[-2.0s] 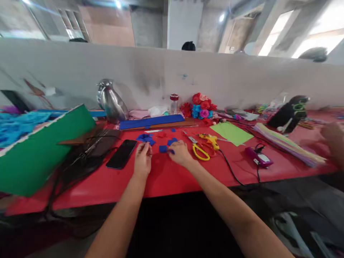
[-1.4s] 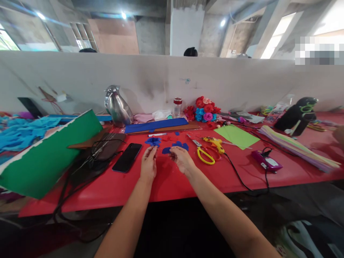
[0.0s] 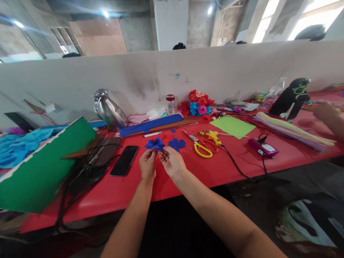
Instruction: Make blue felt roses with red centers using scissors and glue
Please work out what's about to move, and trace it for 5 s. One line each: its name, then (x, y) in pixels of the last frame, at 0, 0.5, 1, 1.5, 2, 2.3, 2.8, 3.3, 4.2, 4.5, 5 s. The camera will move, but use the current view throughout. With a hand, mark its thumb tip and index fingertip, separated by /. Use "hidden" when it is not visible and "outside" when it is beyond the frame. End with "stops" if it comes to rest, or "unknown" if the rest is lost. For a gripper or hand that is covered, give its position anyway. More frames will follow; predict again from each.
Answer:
left hand: (157, 149)/(156, 149) (157, 151)/(157, 150) (159, 151)/(159, 150) (160, 151)/(158, 153) (160, 152)/(159, 154) (160, 152)/(159, 154) (160, 152)/(159, 154) (161, 152)/(160, 154) (163, 152)/(160, 152) (163, 152)/(162, 150) (164, 152)/(164, 149)

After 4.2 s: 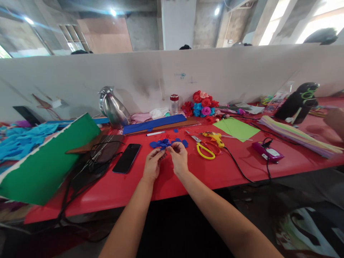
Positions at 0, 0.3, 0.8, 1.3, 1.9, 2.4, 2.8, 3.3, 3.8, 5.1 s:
blue felt rose with red center on a stem: (161, 145) (161, 145) (162, 146) (163, 145) (175, 145) (176, 148) (177, 148) (179, 146) (174, 153) (175, 158)
left hand: (165, 152)/(163, 151) (166, 151)/(164, 149) (167, 151)/(166, 149) (167, 151)/(165, 150) (174, 153)/(174, 153) (177, 155)/(177, 154) (178, 156)/(178, 153) (178, 155)/(177, 155) (173, 159)/(173, 158) (176, 162)/(175, 158)
right hand: (168, 146)/(172, 147) (167, 151)/(167, 148) (169, 150)/(166, 149) (170, 155)/(170, 150) (175, 153)/(173, 152) (174, 153)/(173, 153) (175, 154)/(176, 156) (175, 151)/(177, 150) (171, 162)/(174, 161) (179, 155)/(176, 158)

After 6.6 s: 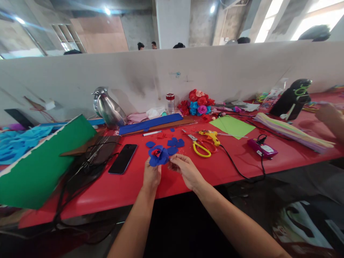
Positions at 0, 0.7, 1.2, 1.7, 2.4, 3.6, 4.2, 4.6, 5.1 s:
blue felt rose with red center on a stem: (158, 156) (150, 153) (147, 150) (149, 151) (161, 154) stops
scissors with yellow and red handles: (198, 145) (198, 145) (198, 145) (197, 144) (198, 148) (187, 184) stops
left hand: (164, 155)/(161, 157) (158, 158)/(155, 158) (154, 153)/(152, 154) (156, 154)/(151, 155) (163, 159)/(161, 162) (162, 159)/(160, 157) (162, 159)/(161, 161) stops
right hand: (169, 158)/(171, 163) (172, 158)/(165, 148) (199, 146)/(198, 139) (202, 149)/(200, 146) (199, 152)/(200, 145) (178, 180)/(174, 179) (179, 175)/(174, 179) (180, 174)/(175, 178) (181, 175)/(177, 180)

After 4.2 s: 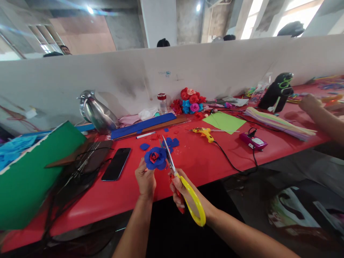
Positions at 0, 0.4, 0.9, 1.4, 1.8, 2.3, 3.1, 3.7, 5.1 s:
blue felt rose with red center on a stem: (155, 158) (156, 158) (155, 158) (155, 158) (153, 158) (153, 160) (154, 158) (142, 155) (144, 156)
scissors with yellow and red handles: (181, 184) (181, 183) (182, 182) (183, 183) (187, 175) (193, 150) (197, 148) stops
left hand: (157, 161)/(155, 163) (157, 161)/(156, 164) (156, 161)/(155, 162) (155, 161)/(155, 162) (155, 159)/(154, 161) (155, 159)/(155, 161) (157, 159)/(155, 159) (150, 157)/(146, 157) (152, 157)/(148, 158)
right hand: (173, 176)/(170, 180) (174, 175)/(170, 179) (175, 176)/(172, 181) (176, 177)/(175, 183) (180, 167)/(179, 174) (195, 153)/(194, 146) (161, 164)/(159, 166) (160, 166)/(158, 165) (154, 160)/(151, 162)

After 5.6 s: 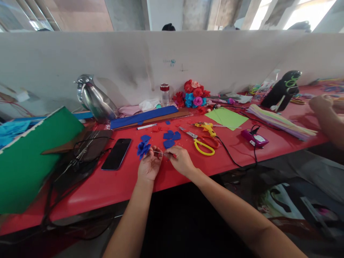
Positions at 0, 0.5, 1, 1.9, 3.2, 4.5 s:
right hand: (166, 154)/(161, 157) (246, 167)/(243, 168) (299, 201)/(307, 212) (199, 148)/(200, 149) (192, 140)/(189, 142) (193, 135)/(189, 136)

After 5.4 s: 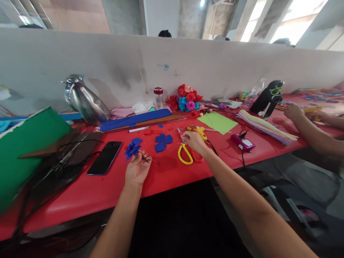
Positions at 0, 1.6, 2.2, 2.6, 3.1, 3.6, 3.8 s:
blue felt rose with red center on a stem: (133, 148) (148, 150) (152, 159) (157, 162) (158, 161) (149, 155) (145, 149)
left hand: (143, 151)/(139, 153) (155, 154)/(148, 154) (154, 157)/(153, 155) (160, 160)/(159, 161) (161, 160)/(158, 160) (152, 155)/(148, 153) (149, 154)/(146, 155)
right hand: (184, 137)/(182, 140) (250, 189)/(245, 189) (175, 155)/(173, 159) (171, 147)/(166, 159) (165, 152)/(167, 157) (183, 154)/(181, 154) (190, 157)/(184, 152)

